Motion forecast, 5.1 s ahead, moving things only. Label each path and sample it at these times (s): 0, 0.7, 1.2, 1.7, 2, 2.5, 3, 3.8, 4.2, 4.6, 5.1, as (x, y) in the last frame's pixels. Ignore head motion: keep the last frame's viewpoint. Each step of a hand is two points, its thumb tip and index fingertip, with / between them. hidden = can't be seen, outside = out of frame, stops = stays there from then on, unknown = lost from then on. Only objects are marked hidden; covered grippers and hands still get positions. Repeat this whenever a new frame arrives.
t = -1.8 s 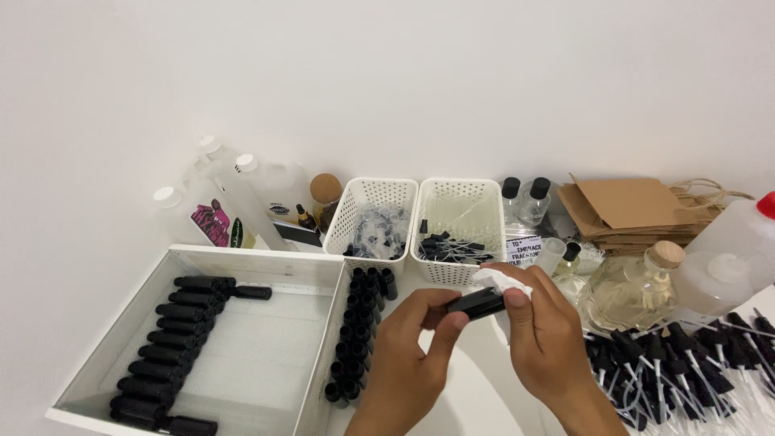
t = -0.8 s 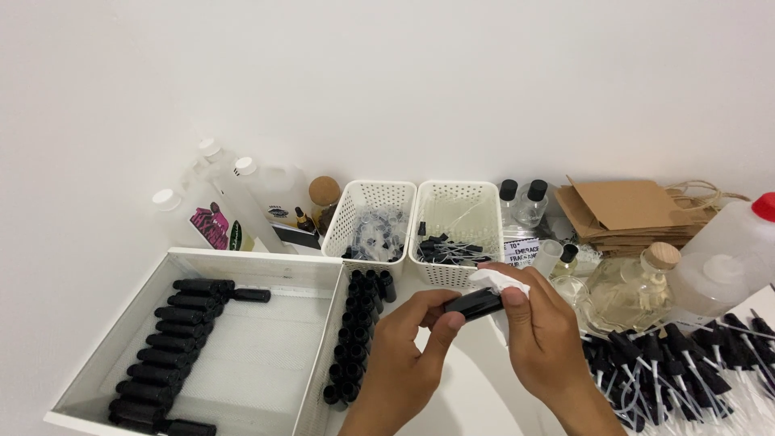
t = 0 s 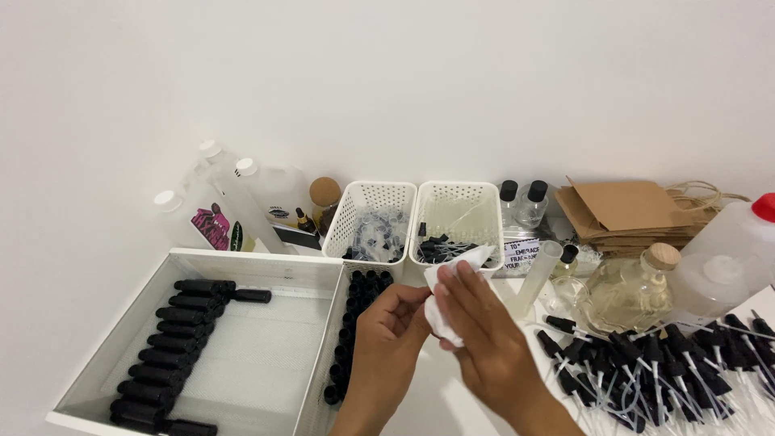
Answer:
white tissue: (451, 291) (457, 295) (542, 259) (491, 290) (461, 315) (463, 343) (520, 294) (566, 292) stops
small black bottle: (460, 284) (449, 280) (441, 276) (386, 298) (395, 304) (386, 304) (382, 295) (398, 303) (404, 308) (398, 308) (393, 311)
left hand: (436, 304)/(438, 300) (444, 321)/(442, 312) (435, 313)/(421, 295) (413, 315)/(404, 302) (455, 324)/(416, 303) (443, 329)/(408, 310) (399, 291)/(394, 285) (420, 307)/(414, 298) (401, 306)/(403, 295) (385, 298)/(391, 290) (377, 293)/(386, 286)
right hand: (451, 330)/(444, 286) (461, 334)/(450, 294) (584, 274)/(554, 249) (507, 295)/(499, 259) (469, 316)/(450, 290) (483, 320)/(471, 325) (531, 279)/(514, 267) (579, 267)/(566, 250) stops

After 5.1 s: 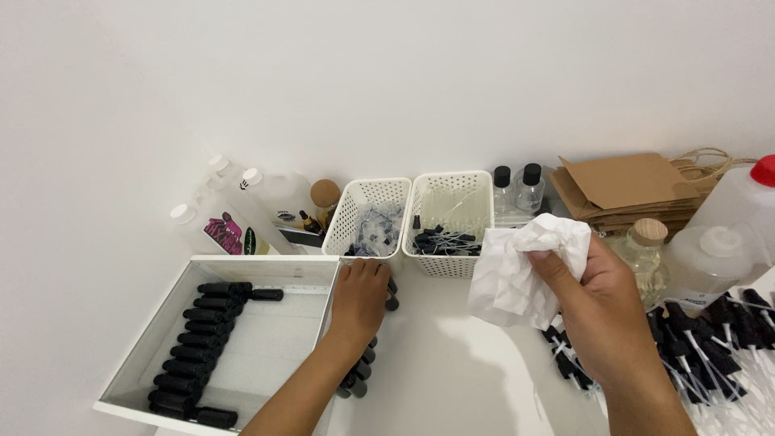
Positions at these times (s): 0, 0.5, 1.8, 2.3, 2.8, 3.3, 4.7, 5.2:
white tissue: (526, 271) (523, 272) (525, 269) (529, 268) (519, 267) (516, 268) (441, 275) (436, 280)
small black bottle: (266, 294) (266, 294) (266, 294) (266, 294) (280, 292) hidden (421, 290) (413, 292)
left hand: (375, 286)/(383, 278) (373, 290)/(385, 280) (409, 337)/(411, 315) (391, 297)/(388, 311) (270, 307)/(277, 288) (269, 318)/(273, 306) (407, 292)/(428, 266) (400, 289)/(425, 274)
right hand: (536, 247)/(530, 231) (534, 248)/(527, 230) (535, 245)/(528, 227) (541, 245)/(533, 229) (530, 246)/(525, 227) (527, 245)/(521, 228) (458, 292)/(432, 250) (456, 301)/(427, 261)

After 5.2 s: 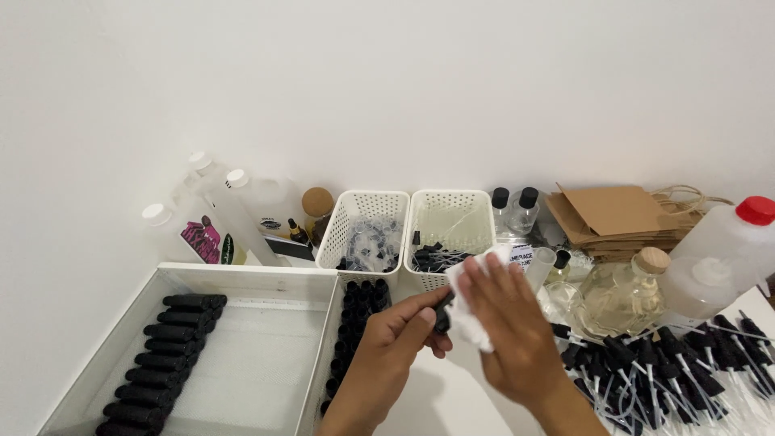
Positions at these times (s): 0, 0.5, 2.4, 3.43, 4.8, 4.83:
white tissue: (467, 303) (456, 329) (479, 336) (474, 341) (474, 352) (474, 351)
small black bottle: (443, 315) (436, 322) (452, 327) (450, 355) (457, 334) (457, 336)
left hand: (430, 312)/(452, 296) (451, 343)/(445, 284) (439, 363)/(471, 282) (456, 364)/(475, 286) (447, 376)/(469, 294) (449, 383)/(467, 299)
right hand: (486, 325)/(461, 283) (467, 342)/(453, 302) (473, 354)/(479, 303) (468, 406)/(468, 337) (460, 396)/(475, 337) (460, 400)/(476, 335)

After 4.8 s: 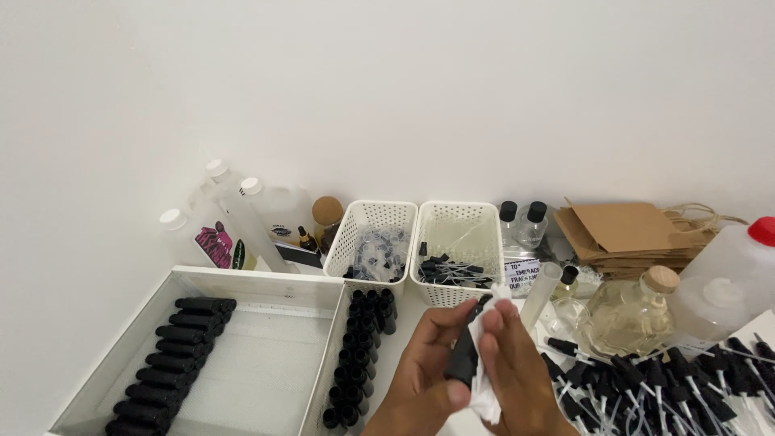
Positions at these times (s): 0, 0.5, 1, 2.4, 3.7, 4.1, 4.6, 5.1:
white tissue: (483, 363) (485, 387) (457, 371) (499, 352) (541, 338) (539, 337) (545, 337) (552, 335)
small black bottle: (466, 346) (465, 365) (456, 333) (447, 363) (388, 334) hidden hidden hidden
left hand: (457, 393)/(476, 312) (457, 419)/(457, 307) (434, 367)/(459, 316) (437, 352)/(444, 335) (371, 329)/(383, 327) (380, 332)/(396, 330) (392, 419)/(406, 381) (411, 371)/(420, 343)
right hand: (468, 412)/(485, 348) (485, 385)/(486, 341) (459, 391)/(464, 353) (477, 372)/(470, 340) (522, 351)/(509, 318) (520, 350)/(507, 317) (529, 348)/(514, 316) (533, 348)/(518, 316)

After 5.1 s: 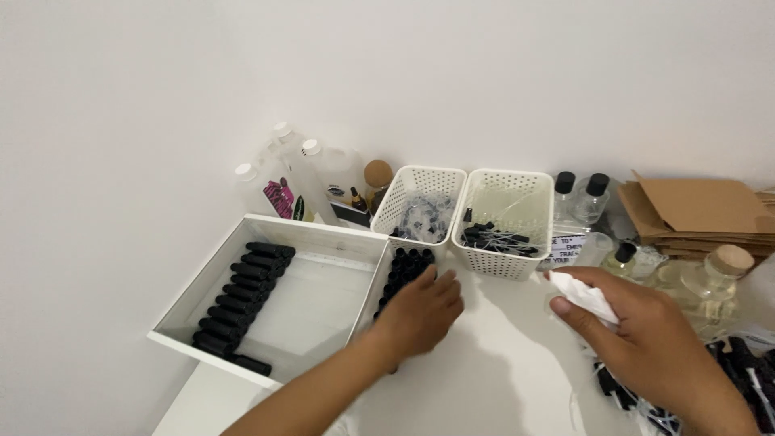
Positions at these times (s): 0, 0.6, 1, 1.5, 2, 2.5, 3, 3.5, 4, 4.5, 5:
white tissue: (584, 297) (570, 295) (567, 295) (564, 295) (570, 296) (580, 269) (558, 260) (495, 279) (508, 280) (508, 287) (512, 302)
small black bottle: hidden hidden hidden (328, 285) (332, 286) (362, 243) (513, 275) (490, 299) (504, 309) (501, 296) (515, 324)
left hand: (442, 323)/(455, 300) (267, 280)/(251, 266) (262, 276)/(254, 271) (255, 278)/(248, 263) (315, 297)/(326, 271) (365, 264)/(354, 250) (481, 277)/(491, 256) (469, 265)/(467, 257) (494, 296)/(494, 291) (486, 282)/(486, 282) (475, 291)/(480, 292)
right hand: (561, 307)/(551, 277) (549, 305)/(543, 278) (547, 305)/(540, 277) (546, 304)/(540, 277) (548, 305)/(542, 277) (566, 281)/(580, 245) (566, 267)/(575, 260) (501, 296)/(494, 269) (507, 287)/(491, 271) (504, 292)/(484, 272) (523, 294)/(492, 287)

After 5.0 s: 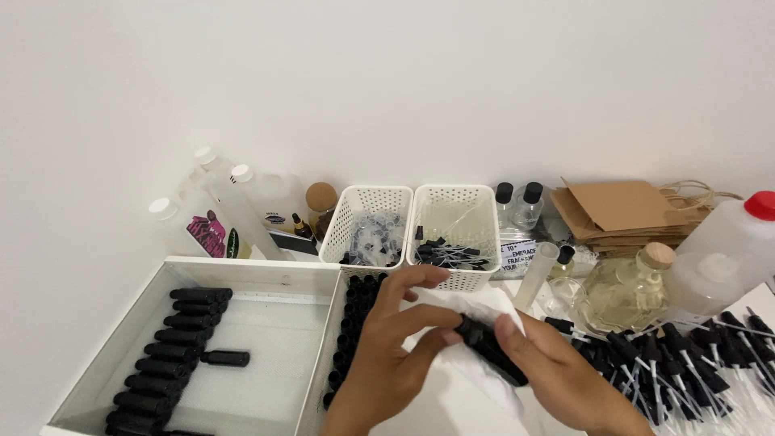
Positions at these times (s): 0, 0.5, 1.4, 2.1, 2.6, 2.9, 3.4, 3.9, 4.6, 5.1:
white tissue: (484, 327) (474, 313) (483, 334) (462, 358) (461, 365) (472, 368) (513, 296) (507, 280) (462, 326) (503, 308)
small black bottle: (490, 350) (462, 323) (489, 350) (422, 311) (436, 324) (431, 318) (461, 285) (466, 296) (481, 285) (468, 309)
left hand: (451, 326)/(458, 327) (455, 318)/(450, 316) (468, 320)/(452, 329) (404, 286)/(406, 300) (429, 298)/(425, 317) (404, 291)/(405, 304) (441, 301)/(416, 311) (443, 300)/(450, 319) (441, 306)/(444, 326) (440, 306)/(462, 303)
right hand: (496, 319)/(461, 312) (476, 326)/(453, 291) (489, 322)/(452, 313) (472, 365)/(434, 326) (464, 381)/(426, 361) (476, 373)/(434, 362) (513, 306)/(493, 250) (499, 300)/(508, 257) (473, 338)/(450, 306) (497, 318)/(494, 284)

